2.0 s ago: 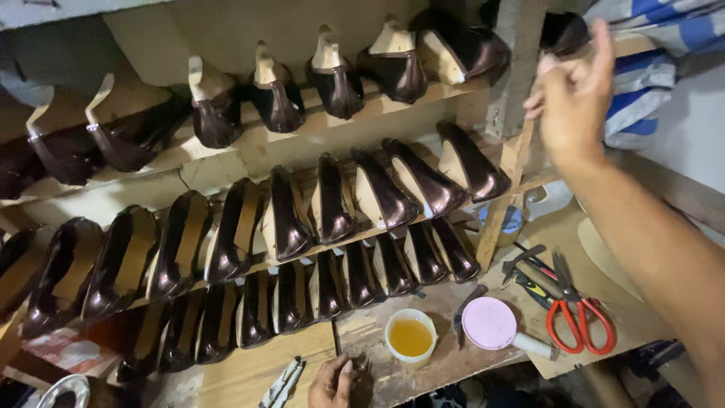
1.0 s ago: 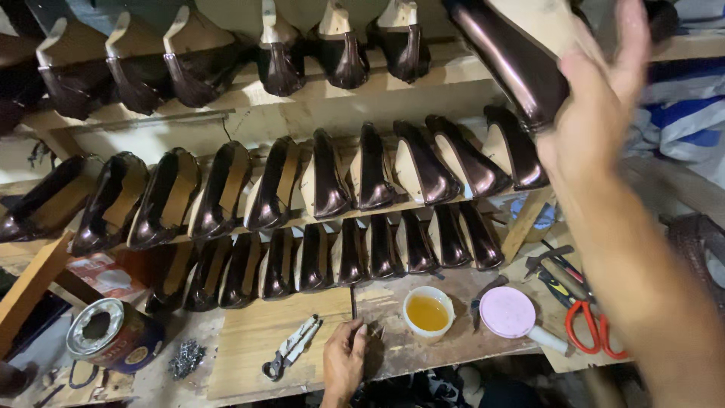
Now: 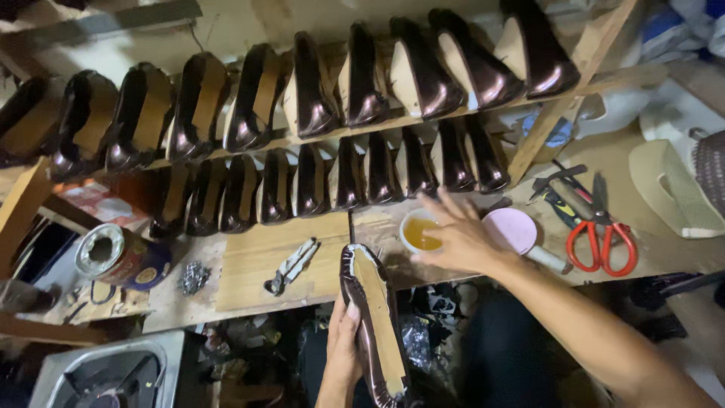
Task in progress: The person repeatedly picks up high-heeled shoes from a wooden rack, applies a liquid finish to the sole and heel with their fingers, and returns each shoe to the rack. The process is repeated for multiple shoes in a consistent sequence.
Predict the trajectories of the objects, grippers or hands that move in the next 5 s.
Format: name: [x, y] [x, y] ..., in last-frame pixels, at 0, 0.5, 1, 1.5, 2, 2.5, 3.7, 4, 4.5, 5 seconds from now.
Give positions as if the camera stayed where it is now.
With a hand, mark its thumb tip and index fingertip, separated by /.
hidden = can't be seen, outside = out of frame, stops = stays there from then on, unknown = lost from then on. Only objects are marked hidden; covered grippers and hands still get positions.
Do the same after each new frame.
glossy dark brown shoe on a last: [374, 323] [395, 329] [395, 318] [403, 341] [409, 352] [386, 335] [397, 345] stops
left hand: [353, 306]/[359, 280] [367, 295]/[381, 268] [367, 285]/[373, 256] [380, 299]/[396, 269] [393, 316]/[401, 281] [350, 305]/[365, 277] [382, 331]/[379, 284] [390, 340]/[384, 289] [389, 336]/[384, 287] [384, 325]/[380, 281]
right hand: [419, 260]/[426, 235] [415, 341]/[395, 311] [409, 366]/[390, 346] [416, 348]/[397, 336] [422, 309]/[405, 295] [426, 257]/[427, 246] [405, 330]/[388, 315] [414, 297]/[398, 280] [404, 327]/[391, 311] [402, 313]/[387, 295]

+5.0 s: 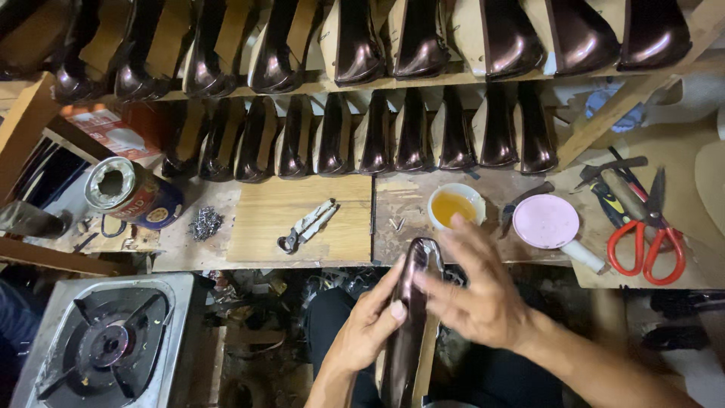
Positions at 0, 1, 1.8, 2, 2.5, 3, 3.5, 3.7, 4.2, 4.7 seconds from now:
glossy dark brown shoe on a last: [411, 325] [381, 322] [393, 271] [404, 267] [403, 270] [397, 275] [391, 276] [394, 280] stops
left hand: [405, 307]/[404, 258] [332, 290]/[386, 261] [361, 263]/[378, 233] [372, 262]/[388, 229] [371, 255]/[394, 231] [363, 254]/[393, 237] [359, 254]/[390, 241] [368, 256]/[396, 245] [371, 253]/[398, 248] [372, 257]/[391, 235]
right hand: [428, 299]/[415, 278] [469, 238]/[457, 219] [434, 284]/[421, 277] [409, 318]/[388, 291] [407, 335]/[387, 319] [414, 315]/[406, 302] [428, 287]/[420, 269] [402, 356]/[375, 321] [408, 353]/[389, 338] [407, 349]/[391, 332]

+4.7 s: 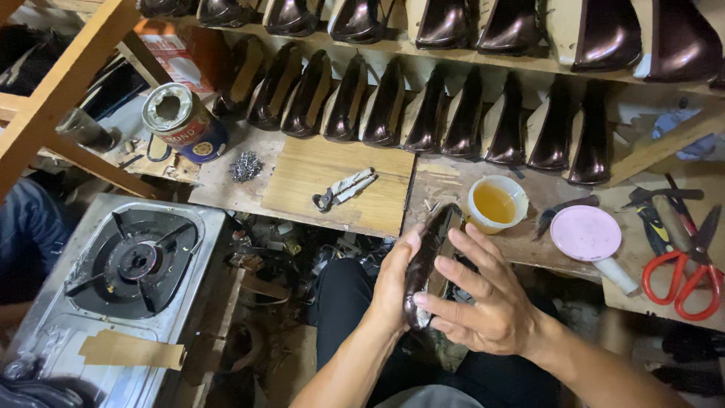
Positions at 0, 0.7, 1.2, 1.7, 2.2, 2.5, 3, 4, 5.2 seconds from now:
glossy dark brown shoe on a last: [429, 266] [432, 263] [411, 259] [414, 267] [430, 283] [446, 291] [430, 272] [449, 298] [424, 296]
left hand: [410, 238]/[429, 223] [412, 260]/[418, 218] [379, 253]/[395, 220] [383, 260]/[396, 222] [400, 271]/[412, 238] [418, 279]/[429, 243] [406, 258]/[414, 228] [422, 298]/[434, 252] [395, 295]/[412, 251]
right hand: [432, 333]/[421, 313] [445, 333]/[431, 309] [476, 250]/[476, 234] [485, 225]/[501, 200] [484, 269]/[475, 248] [463, 291]/[455, 236] [435, 330]/[422, 306] [462, 300]/[450, 282] [501, 225]/[504, 229]

